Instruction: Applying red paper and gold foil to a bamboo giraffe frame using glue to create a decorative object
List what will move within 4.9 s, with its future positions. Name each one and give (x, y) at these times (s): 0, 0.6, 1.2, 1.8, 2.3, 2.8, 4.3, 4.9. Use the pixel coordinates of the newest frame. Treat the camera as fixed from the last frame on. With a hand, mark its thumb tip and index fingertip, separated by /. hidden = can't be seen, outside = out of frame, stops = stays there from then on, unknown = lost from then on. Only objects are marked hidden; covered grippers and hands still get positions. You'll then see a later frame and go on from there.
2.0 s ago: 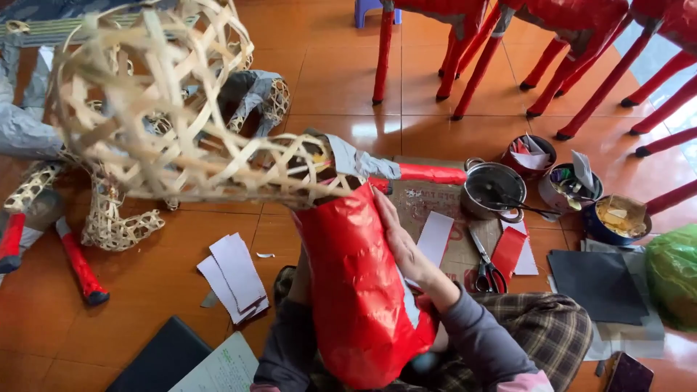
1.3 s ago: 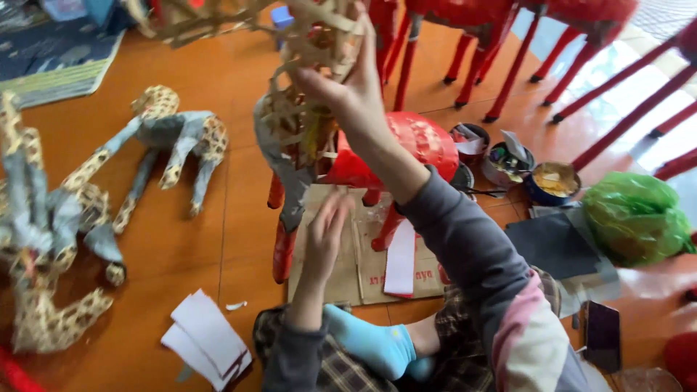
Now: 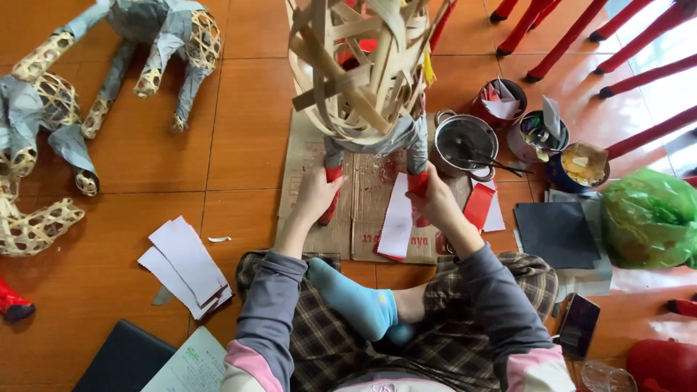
bamboo giraffe frame partly covered in red paper: (368, 93) (411, 37) (409, 6) outside outside outside (398, 56) (398, 56)
thin glue brush: (492, 166) (492, 166) (492, 166) (492, 166) (492, 166) (492, 166) (459, 177) (384, 192)
left hand: (349, 176)/(338, 172) (375, 110)/(363, 110) (376, 94)/(360, 100) (377, 84)/(350, 48) (374, 58)/(356, 8) (376, 89)/(356, 70) (370, 239)/(370, 236) (378, 228)/(371, 232)
right hand: (405, 200)/(419, 165) (421, 141)/(439, 112) (426, 116)/(443, 75) outside outside outside (469, 188)/(457, 189) (407, 216)/(396, 202)

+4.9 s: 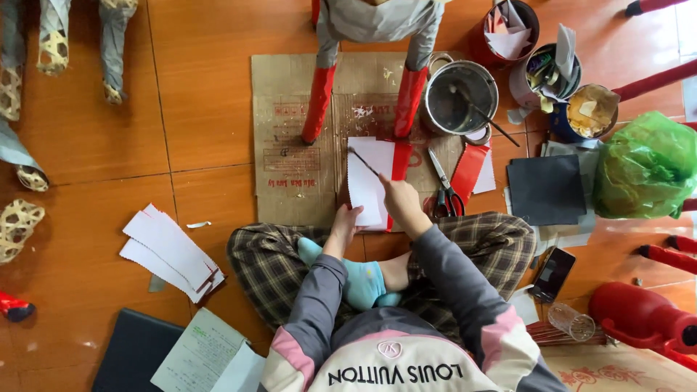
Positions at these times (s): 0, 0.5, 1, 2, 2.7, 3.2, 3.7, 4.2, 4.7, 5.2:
thin glue brush: (367, 164) (383, 236) (391, 211) (462, 126) (482, 129) (503, 133) stops
red paper strip with white back: (368, 183) (367, 180) (367, 184) (369, 192) (372, 58) (384, 32) (375, 30) (381, 33) (373, 33) (373, 27)
left hand: (362, 204)/(355, 204) (359, 207)/(359, 209) (361, 207)/(356, 206) (371, 218)/(362, 219) (288, 67)/(289, 61) outside outside outside outside outside
right hand: (392, 195)/(380, 178) (410, 260)/(403, 250) (413, 247)/(403, 225) (468, 167)/(471, 149) (461, 72)/(466, 50) outside outside outside outside outside

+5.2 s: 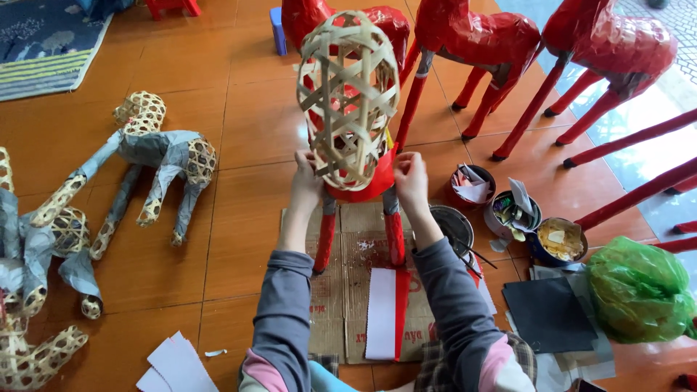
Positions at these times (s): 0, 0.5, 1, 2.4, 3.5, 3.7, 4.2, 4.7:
thin glue brush: (465, 258) (465, 258) hidden (424, 249) (376, 321) (381, 355) (390, 331) (367, 293)
red paper strip with white back: (381, 313) (381, 313) (381, 313) (374, 313) (366, 306) (369, 307) (369, 310) (366, 313)
left hand: (327, 163)/(315, 158) (319, 164)/(323, 150) (283, 184)/(293, 175) (362, 333)/(357, 330) (367, 328)/(365, 331) (365, 335)/(367, 338) (367, 333)/(366, 336) (361, 361)/(362, 341)
right hand: (395, 177)/(395, 160) (392, 190)/(392, 152) (423, 196)/(416, 162) (440, 281)/(436, 269) (407, 357)/(395, 334) (412, 388)/(403, 375) (421, 376)/(411, 350) (387, 327)/(377, 307)

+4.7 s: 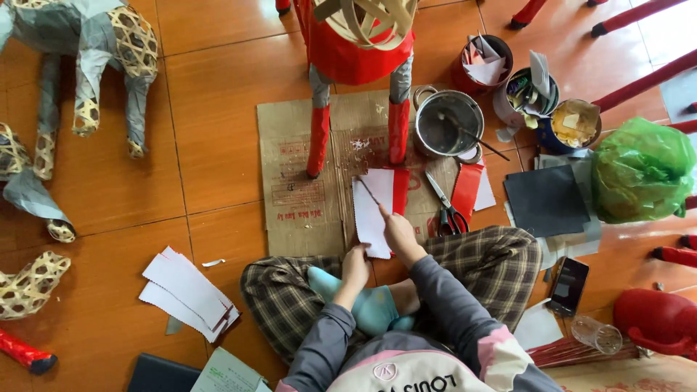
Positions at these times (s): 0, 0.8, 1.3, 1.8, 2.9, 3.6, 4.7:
bamboo giraffe frame partly covered in red paper: (359, 44) (359, 44) (359, 44) (359, 44) (358, 36) (365, 43) (372, 22)
thin glue brush: (371, 195) (502, 169) stops
red paper strip with white back: (370, 215) (374, 220) (396, 188) (380, 60) (360, 88) (366, 87) (371, 62)
left hand: (366, 259)/(366, 241) (374, 246)/(367, 247) (393, 186)/(392, 186) (272, 20)/(288, 29) (305, 37)/(308, 35) (336, 57)/(321, 26) outside
right hand: (391, 225)/(380, 207) (437, 206)/(432, 186) (413, 206)/(403, 178) outside (395, 32)/(386, 2) (406, 28)/(398, 8) outside/(387, 43)

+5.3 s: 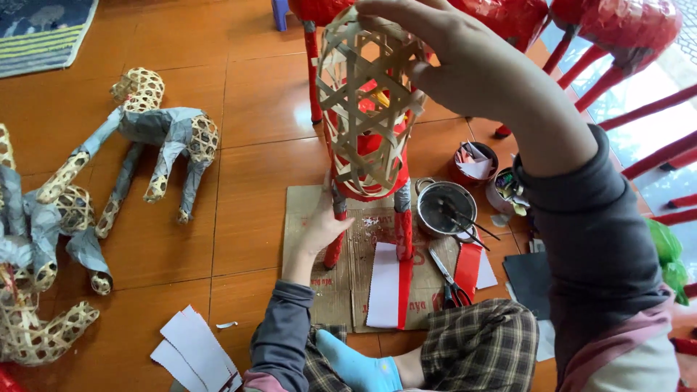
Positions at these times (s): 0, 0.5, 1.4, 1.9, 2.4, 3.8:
bamboo giraffe frame partly covered in red paper: (367, 131) (375, 135) (366, 148) stops
thin glue brush: (460, 225) (460, 225) (455, 214) (432, 234) (439, 227) (393, 329)
red paper strip with white back: (376, 193) (361, 188) (370, 186) stops
red paper strip with white back: (368, 152) (348, 162) (368, 163) stops
left hand: (357, 218)/(333, 168) (346, 203)/(336, 172) (375, 298)/(369, 295) (374, 300)/(361, 294) (374, 301)/(360, 296) (371, 305)/(370, 308)
right hand: (436, 66)/(365, 4) (411, 41)/(368, 20) (462, 233)/(460, 228) (440, 261)/(441, 252) (447, 252)/(441, 252) (420, 349)/(411, 340)

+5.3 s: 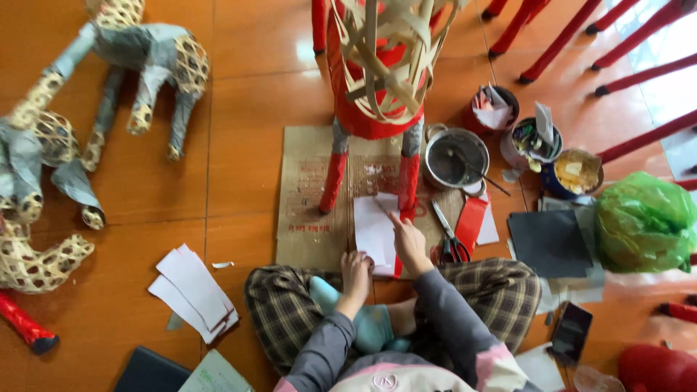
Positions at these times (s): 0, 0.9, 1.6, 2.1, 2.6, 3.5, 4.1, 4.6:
bamboo giraffe frame partly covered in red paper: (379, 82) (379, 82) (379, 82) (379, 82) (379, 82) (393, 55) (388, 49) (386, 67)
red paper strip with white back: (374, 234) (396, 189) (388, 35) (389, 38) (385, 41) (387, 41) (385, 37) (383, 70)
left hand: (371, 271)/(369, 269) (352, 162)/(357, 158) outside/(369, 9) outside/(373, 22) outside/(369, 7) (350, 3)/outside outside (378, 76)/(350, 40)
right hand: (402, 234)/(392, 219) (432, 216)/(431, 206) (417, 3)/outside (414, 1)/outside (441, 10)/(414, 5) (434, 3)/outside (413, 9)/(412, 3) (407, 74)/(435, 18)

